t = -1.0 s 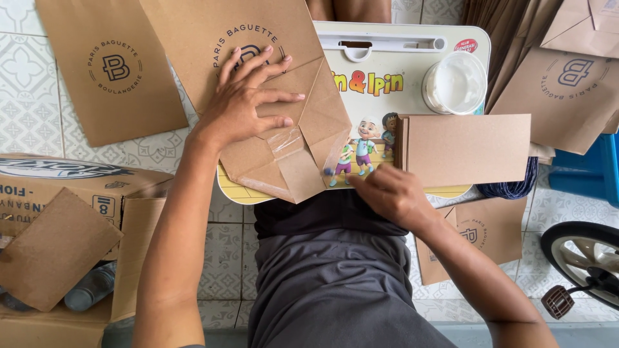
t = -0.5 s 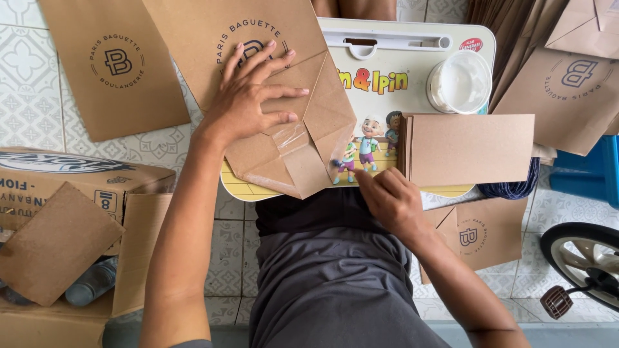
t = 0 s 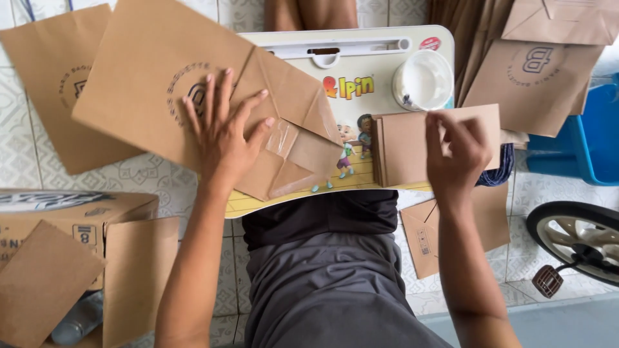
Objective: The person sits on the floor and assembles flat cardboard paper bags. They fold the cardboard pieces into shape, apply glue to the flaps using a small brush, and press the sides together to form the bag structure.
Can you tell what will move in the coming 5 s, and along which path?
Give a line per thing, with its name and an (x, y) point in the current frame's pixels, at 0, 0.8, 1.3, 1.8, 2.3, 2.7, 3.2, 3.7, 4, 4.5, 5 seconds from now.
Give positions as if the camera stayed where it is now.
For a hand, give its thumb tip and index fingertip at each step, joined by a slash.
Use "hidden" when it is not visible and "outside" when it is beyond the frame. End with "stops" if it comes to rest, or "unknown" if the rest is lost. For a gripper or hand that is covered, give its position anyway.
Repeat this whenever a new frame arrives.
brown paper bag with open bottom flaps: (198, 100) (216, 112) (216, 111) (207, 109) stops
small blue-tipped glue brush: (416, 106) (433, 84) (442, 80) (354, 156) (344, 173) (353, 161) (344, 170) (355, 161) (352, 167) (353, 159) (347, 166)
left hand: (270, 121)/(264, 95) (279, 121)/(263, 96) (279, 121)/(263, 93) (283, 128)/(271, 103) stops
right hand: (433, 115)/(432, 115) (446, 89)/(447, 88) (457, 89)/(458, 85) (368, 162)/(367, 157) (358, 178)/(358, 174) (368, 167)/(367, 164) (358, 179)/(358, 176) (370, 169)/(369, 163) (364, 175)/(362, 167) (366, 168)/(366, 160) (360, 170)/(360, 165)

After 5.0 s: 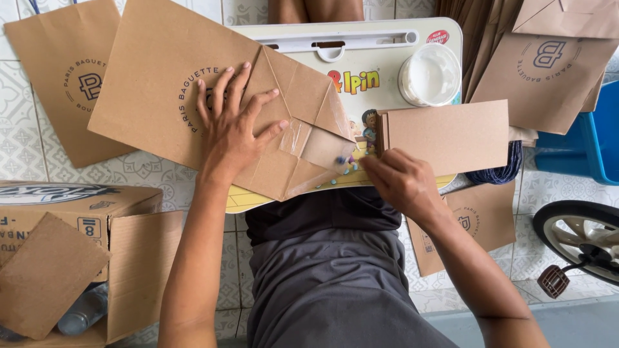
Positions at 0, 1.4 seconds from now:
brown paper bag with open bottom flaps: (213, 100) (215, 112)
small blue-tipped glue brush: (350, 161) (350, 188)
left hand: (287, 122)/(275, 96) (283, 126)/(281, 107)
right hand: (363, 166)/(364, 161) (364, 187)/(348, 196)

